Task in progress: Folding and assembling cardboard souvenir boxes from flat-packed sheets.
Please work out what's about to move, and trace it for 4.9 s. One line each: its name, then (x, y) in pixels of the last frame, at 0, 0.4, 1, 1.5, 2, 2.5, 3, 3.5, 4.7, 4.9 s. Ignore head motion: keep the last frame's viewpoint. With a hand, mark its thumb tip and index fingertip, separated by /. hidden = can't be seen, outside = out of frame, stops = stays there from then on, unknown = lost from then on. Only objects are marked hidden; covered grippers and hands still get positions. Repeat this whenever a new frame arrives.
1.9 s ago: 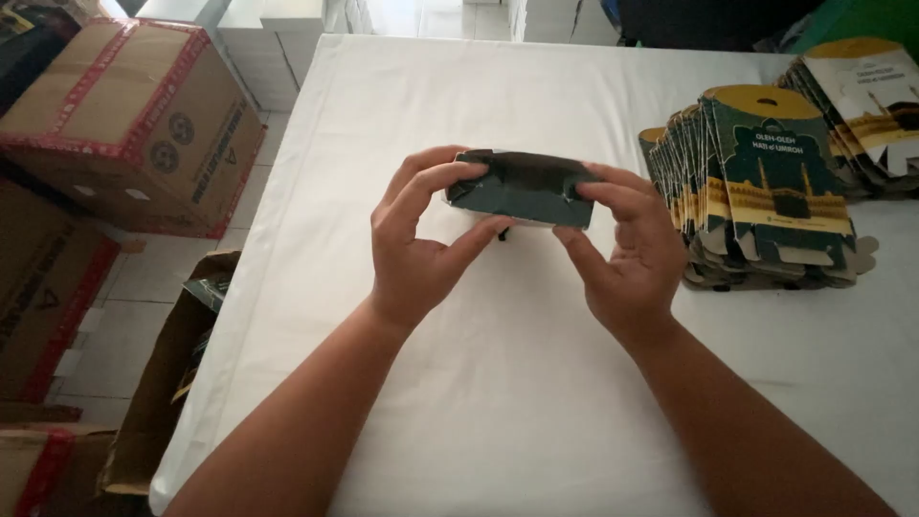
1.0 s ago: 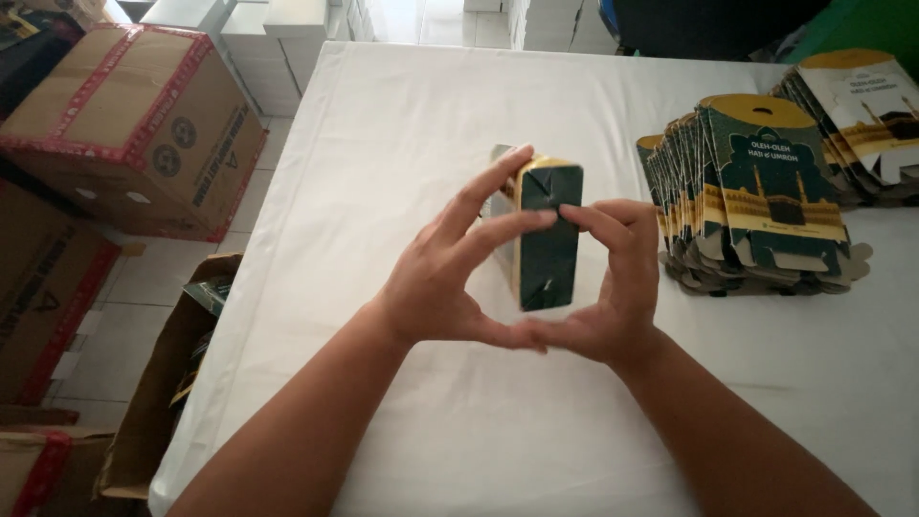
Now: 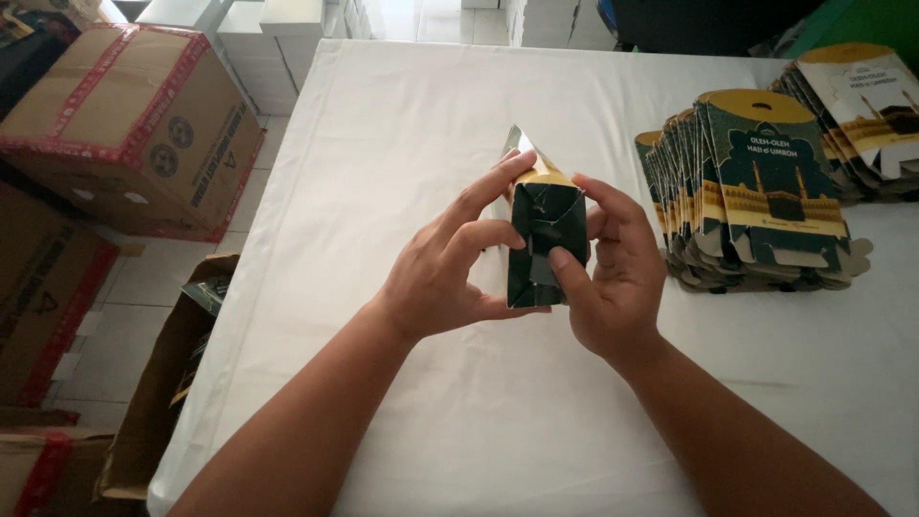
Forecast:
green and gold cardboard souvenir box: (544, 230) (545, 229) (544, 190) (548, 241) (542, 242) (563, 233) (534, 141) (539, 159) (524, 235) (532, 229)
left hand: (553, 298)/(511, 241) (554, 306)/(520, 237) (559, 309)/(542, 187) (537, 291)/(525, 232) (538, 302)/(525, 236) (541, 247)/(559, 219) (426, 177)/(381, 117) (519, 218)/(458, 140) (535, 271)/(525, 170) (551, 280)/(497, 161)
right hand: (559, 251)/(582, 186) (561, 246)/(585, 187) (552, 235)/(615, 172) (563, 303)/(610, 199) (542, 286)/(572, 240) (562, 273)/(614, 218) (548, 235)/(631, 154) (600, 197)/(617, 186) (574, 279)/(549, 233) (592, 270)/(596, 246)

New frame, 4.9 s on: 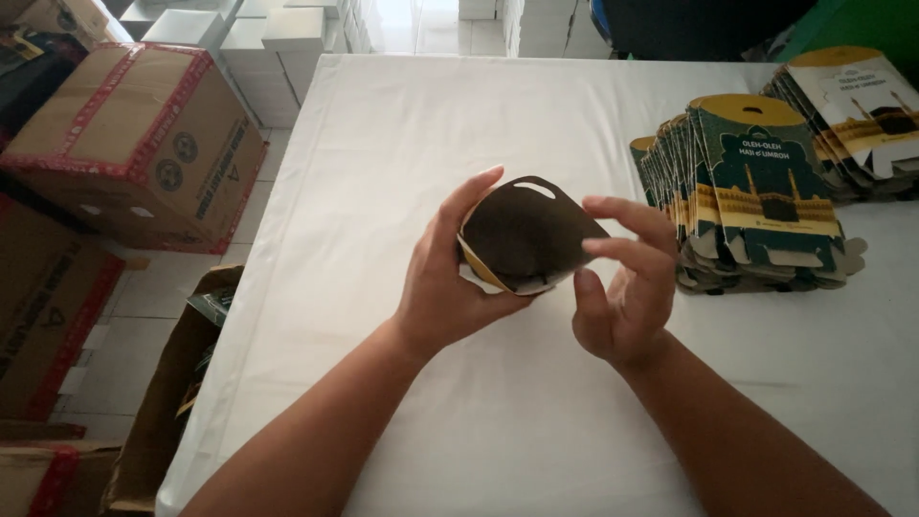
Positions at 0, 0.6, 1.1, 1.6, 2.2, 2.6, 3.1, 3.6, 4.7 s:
green and gold cardboard souvenir box: (527, 236) (528, 243) (522, 247) (521, 248) (516, 248) (505, 205) (482, 194) (360, 184) hidden
left hand: (547, 285)/(491, 170) (485, 232)/(494, 183) (492, 254)/(480, 223) (505, 244)/(468, 248) (510, 237)/(479, 229) (507, 239)/(464, 185) (454, 251)/(397, 159) (302, 202)/(299, 190) (623, 274)/(622, 230)
right hand: (586, 274)/(589, 250) (551, 252)/(590, 211) (524, 267)/(574, 232) (543, 251)/(549, 221) (564, 238)/(572, 218) (502, 254)/(525, 216) (490, 284)/(510, 238) (646, 294)/(643, 264) (671, 269)/(690, 255)

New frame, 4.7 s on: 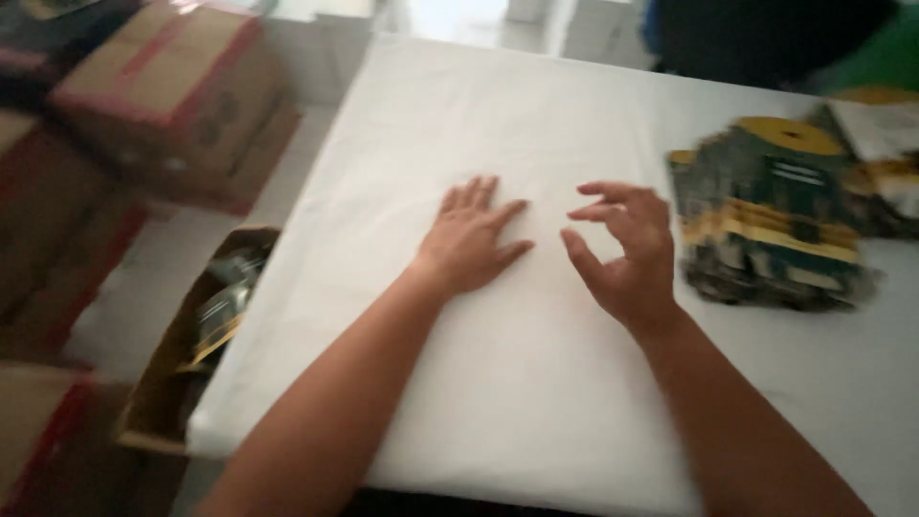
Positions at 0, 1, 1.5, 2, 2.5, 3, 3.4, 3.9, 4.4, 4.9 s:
green and gold cardboard souvenir box: (798, 208) (678, 92) (428, 220) (401, 182) (419, 193) (426, 194) (436, 214) (446, 221) (430, 221) (424, 223)
left hand: (528, 244)/(525, 205) (427, 240)/(417, 213) (329, 185)/(407, 206) (383, 199)/(360, 175) (431, 273)/(361, 166) (449, 264)/(367, 149) (437, 276)/(356, 219) (420, 269)/(404, 239) (391, 240)/(381, 222) (416, 243)/(416, 192)
right hand: (558, 231)/(571, 217) (695, 122)/(699, 138) (441, 225)/(449, 200) (518, 195)/(474, 191) (457, 241)/(461, 171) (465, 233)/(537, 148) (471, 235)/(467, 186) (471, 237)/(444, 219) (495, 216)/(468, 193) (446, 288)/(500, 234)

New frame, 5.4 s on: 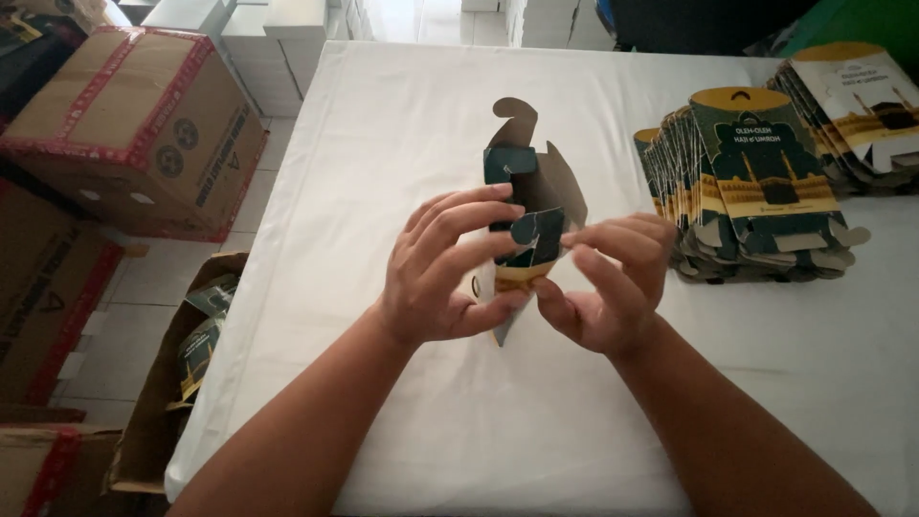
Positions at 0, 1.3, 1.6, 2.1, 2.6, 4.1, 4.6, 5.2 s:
green and gold cardboard souvenir box: (527, 223) (521, 204) (551, 186) (551, 207) (533, 203) (508, 198) (523, 207) (533, 216)
left hand: (526, 286)/(513, 241) (459, 227)/(442, 142) (513, 238)/(509, 180) (530, 289)/(550, 267) (524, 271)/(531, 246) (485, 223)/(474, 174) (501, 236)/(501, 185) (525, 255)/(527, 196)
right hand: (542, 284)/(577, 258) (541, 239)/(596, 205) (590, 198)/(605, 131) (581, 293)/(563, 214) (549, 265)/(594, 234) (560, 194)/(563, 196) (557, 206)/(533, 199) (524, 221)/(538, 220)

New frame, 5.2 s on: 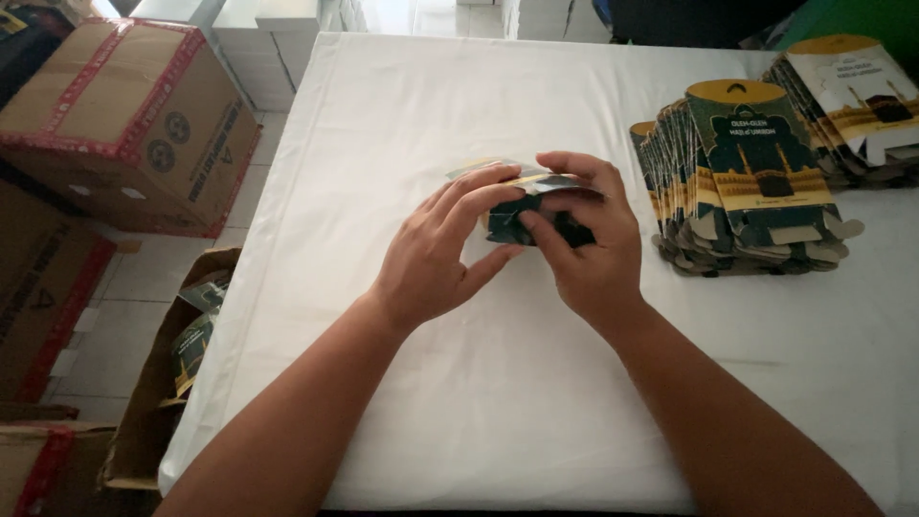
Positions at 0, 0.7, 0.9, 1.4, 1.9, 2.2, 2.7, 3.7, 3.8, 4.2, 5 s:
green and gold cardboard souvenir box: (528, 208) (512, 206) (501, 202) (496, 207) (498, 207) (496, 208) (489, 211) (484, 177) (491, 181) (511, 203) (538, 225)
left hand: (521, 248)/(523, 188) (491, 230)/(519, 207) (504, 227)/(510, 204) (503, 233)/(514, 214) (499, 235)/(496, 225) (500, 237)/(498, 219) (499, 235)/(501, 228) (439, 174)/(395, 139) (457, 187)/(413, 139) (533, 286)/(508, 191) (532, 290)/(521, 248)
right hand: (520, 214)/(534, 213) (552, 213)/(524, 189) (538, 222)/(522, 191) (522, 228)/(516, 191) (523, 228)/(533, 202) (538, 212)/(531, 200) (503, 253)/(520, 187) (528, 231)/(564, 176) (523, 239)/(584, 159) (555, 279)/(538, 233) (545, 257)/(588, 172)

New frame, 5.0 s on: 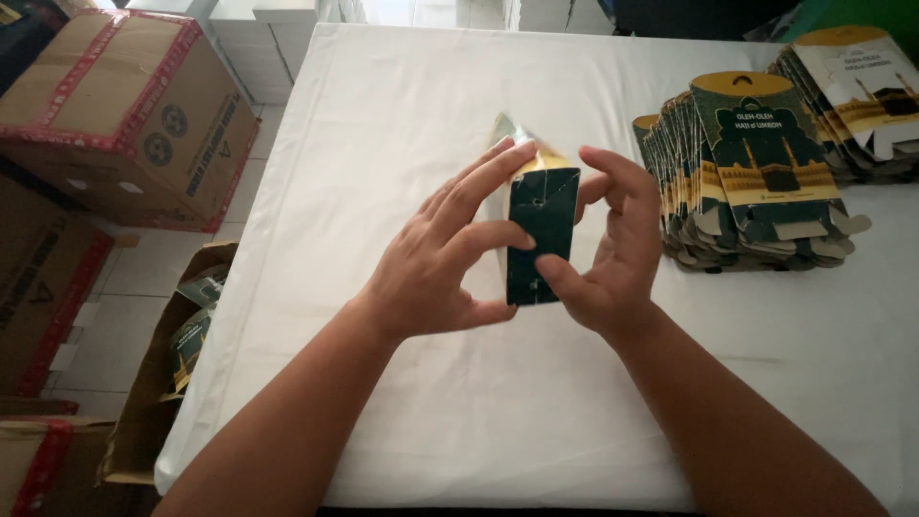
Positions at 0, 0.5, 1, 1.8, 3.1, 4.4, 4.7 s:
green and gold cardboard souvenir box: (538, 220) (529, 200) (532, 204) (511, 214) (532, 241) (500, 180) (499, 178)
left hand: (532, 286)/(522, 243) (514, 259)/(501, 216) (521, 268)/(516, 211) (484, 236)/(463, 180) (520, 287)/(505, 214) (539, 257)/(457, 115) (515, 233)/(455, 129)
right hand: (546, 253)/(590, 166) (544, 214)/(564, 149) (561, 223)/(567, 151) (533, 247)/(565, 176) (553, 282)/(578, 224) (563, 185)/(551, 152) (569, 174)/(569, 166)

